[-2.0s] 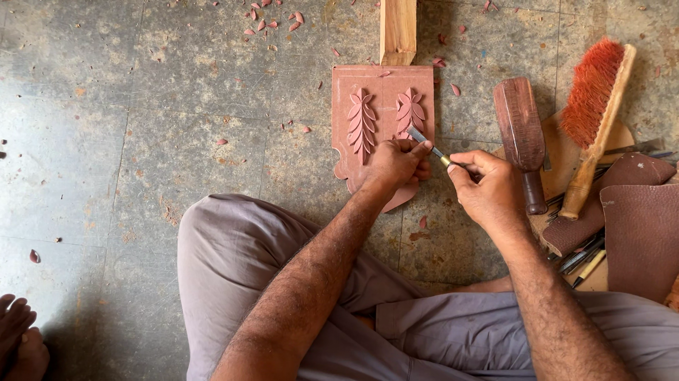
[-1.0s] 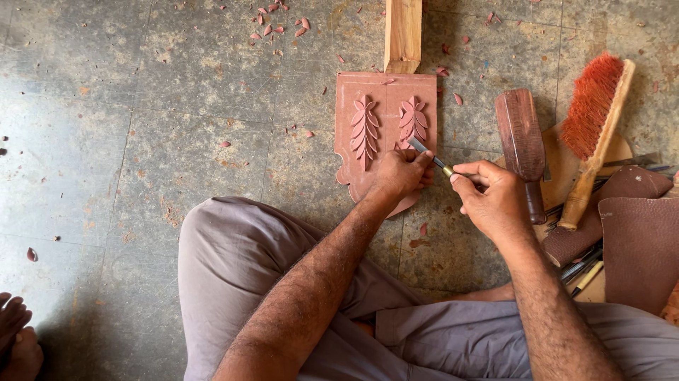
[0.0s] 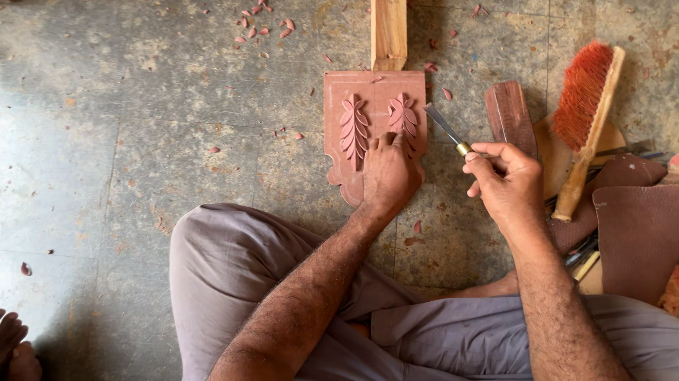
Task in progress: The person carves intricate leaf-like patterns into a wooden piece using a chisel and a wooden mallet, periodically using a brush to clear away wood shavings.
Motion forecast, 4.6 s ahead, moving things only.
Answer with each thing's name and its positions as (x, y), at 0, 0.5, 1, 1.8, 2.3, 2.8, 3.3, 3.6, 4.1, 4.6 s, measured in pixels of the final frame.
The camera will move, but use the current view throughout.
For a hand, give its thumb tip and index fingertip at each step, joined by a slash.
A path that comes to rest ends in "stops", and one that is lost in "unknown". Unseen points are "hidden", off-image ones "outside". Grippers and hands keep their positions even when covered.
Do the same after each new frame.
chisel with dark wooden handle and brass ferrule: (464, 149) (446, 156) (450, 143) (437, 165) (428, 173) (428, 161) (426, 168) (421, 177) (459, 164) (458, 171)
left hand: (408, 161)/(398, 131) (387, 116)/(366, 63) (412, 149)/(411, 148) (430, 151)/(425, 162) (420, 156)/(416, 168) (423, 149)/(419, 161) (419, 155)/(419, 162) (411, 163)/(409, 173) (400, 161)/(400, 133) (382, 166)/(389, 161)
right hand: (468, 158)/(468, 148) (453, 167)/(454, 157) (454, 155)/(455, 144) (450, 184)/(449, 161) (445, 192)/(440, 168) (439, 184)/(443, 163) (439, 191)/(438, 169) (435, 194)/(431, 174) (457, 182)/(461, 162) (457, 185)/(460, 170)

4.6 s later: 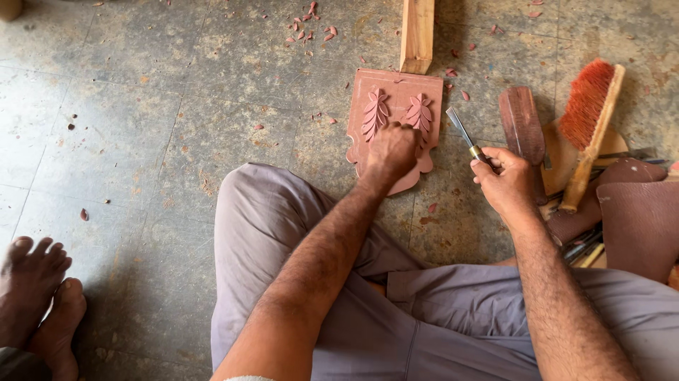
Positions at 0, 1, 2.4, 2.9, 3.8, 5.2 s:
chisel with dark wooden handle and brass ferrule: (475, 151) (436, 155) (465, 142) (462, 138) (466, 153) (401, 159)
left hand: (405, 150)/(412, 147) (383, 196)/(362, 141) (438, 171)/(433, 164) (417, 149)/(421, 117) (391, 148)/(404, 141) (407, 137)/(401, 146)
right hand: (473, 163)/(476, 152) (426, 165)/(427, 167) (453, 146)/(451, 147) (450, 142)/(449, 142) (455, 158)/(457, 162) (393, 159)/(406, 143)

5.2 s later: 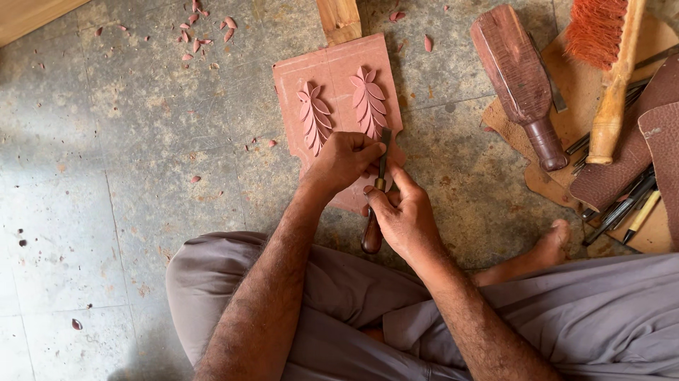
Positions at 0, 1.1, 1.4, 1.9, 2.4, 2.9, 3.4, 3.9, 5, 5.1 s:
chisel with dark wooden handle and brass ferrule: (380, 185) (370, 170) (379, 179) (384, 179) (386, 177) (380, 173) (372, 165) (387, 176) (377, 171) (385, 176)
left hand: (382, 146)/(380, 155) (371, 128)/(356, 132) (377, 135)/(372, 139) (379, 140)/(375, 141) (378, 140)/(374, 141) (376, 136)/(372, 139) (370, 126)/(367, 133) (375, 136)/(373, 140) (368, 130)/(366, 138) (373, 139)/(371, 142)
right hand: (369, 193)/(382, 158) (364, 176)/(371, 140) (370, 187)/(380, 150) (373, 186)/(389, 151) (376, 185)/(391, 153) (374, 182)/(386, 149) (363, 169)/(371, 140) (375, 184)/(384, 144) (369, 178)/(377, 145) (373, 184)/(386, 148)

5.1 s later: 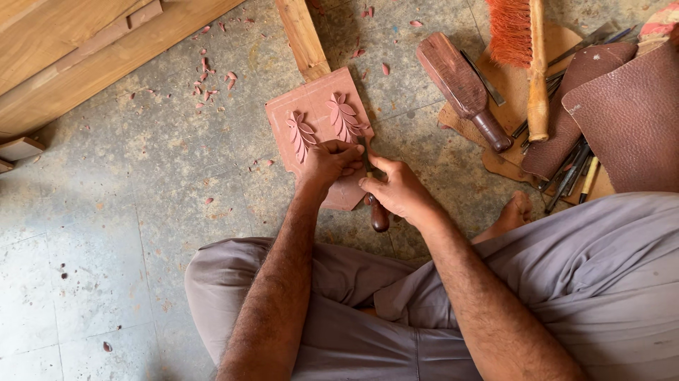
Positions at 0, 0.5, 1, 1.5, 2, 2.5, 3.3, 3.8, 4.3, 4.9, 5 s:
chisel with dark wooden handle and brass ferrule: (370, 176) (371, 173) (361, 169) (360, 173) (378, 159) (372, 177) (362, 181) (353, 173) (367, 176) (352, 173) (347, 171)
left hand: (358, 148)/(357, 151) (360, 146)/(358, 150) (353, 138)/(352, 145) (354, 143)/(353, 150) (346, 146)/(344, 126) (365, 154)/(361, 161) (359, 156)/(356, 160) (350, 143)/(348, 150) (362, 152)/(357, 156) (352, 145)/(351, 151) (349, 142)/(347, 149)
right hand: (360, 182)/(369, 154) (363, 181)/(372, 153) (355, 171)/(365, 148) (352, 175)/(361, 152) (370, 160)/(380, 138) (366, 181)/(362, 156) (354, 185)/(358, 167) (343, 172)/(346, 155) (358, 179)/(362, 173) (341, 174)/(344, 163) (338, 171)/(340, 159)

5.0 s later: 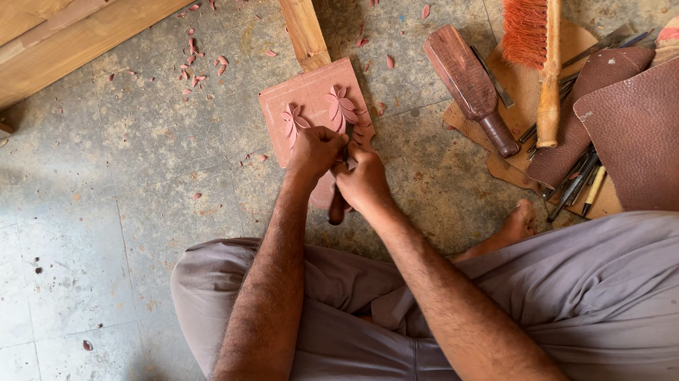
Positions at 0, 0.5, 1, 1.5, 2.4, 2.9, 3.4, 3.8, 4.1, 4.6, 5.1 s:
chisel with dark wooden handle and brass ferrule: (343, 167) (375, 168) (388, 178) (375, 177) (367, 178) (340, 162) (381, 178) (369, 180) (368, 178) (356, 172) (357, 170)
left hand: (346, 136)/(343, 143) (361, 135)/(368, 124) (339, 142)/(347, 108) (348, 133)/(351, 133) (363, 150)/(359, 159) (345, 136)/(345, 142) (340, 130)/(326, 102) (364, 153)/(360, 157) (363, 154)/(359, 159) (357, 147)/(353, 153) (358, 143)/(356, 151)
right hand: (334, 167)/(336, 155) (362, 167)/(376, 140) (379, 182)/(395, 154) (369, 182)/(376, 155) (361, 182)/(366, 158) (335, 161)/(334, 150) (374, 182)/(385, 149) (361, 181)/(369, 153) (360, 180)/(368, 154) (347, 173)/(354, 153) (349, 171)/(353, 154)

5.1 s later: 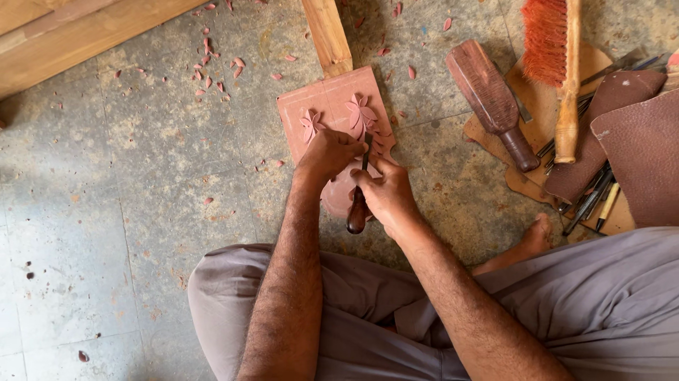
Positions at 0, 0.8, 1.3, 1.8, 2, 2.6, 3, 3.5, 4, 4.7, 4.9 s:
chisel with dark wooden handle and brass ferrule: (363, 174) (345, 154) (346, 146) (362, 179) (358, 174) (351, 169) (345, 164) (346, 161) (343, 158) (331, 136) (331, 135)
left hand: (364, 147)/(361, 154) (353, 132)/(349, 137) (351, 123)/(349, 131) (337, 112)/(334, 127) (356, 149)/(351, 160) (357, 146)/(350, 160) (354, 143)/(348, 157) (354, 139)/(350, 149) (353, 140)/(348, 149) (350, 120)/(346, 128) (346, 121)/(344, 128)
right hand: (356, 175)/(359, 157) (338, 151)/(337, 143) (341, 137)/(344, 132) (352, 182)/(375, 156) (346, 176)/(367, 146) (348, 168)/(360, 146) (338, 161)/(351, 141) (339, 160)/(341, 144) (337, 156)/(337, 145) (326, 130)/(325, 128) (329, 125)/(328, 124)

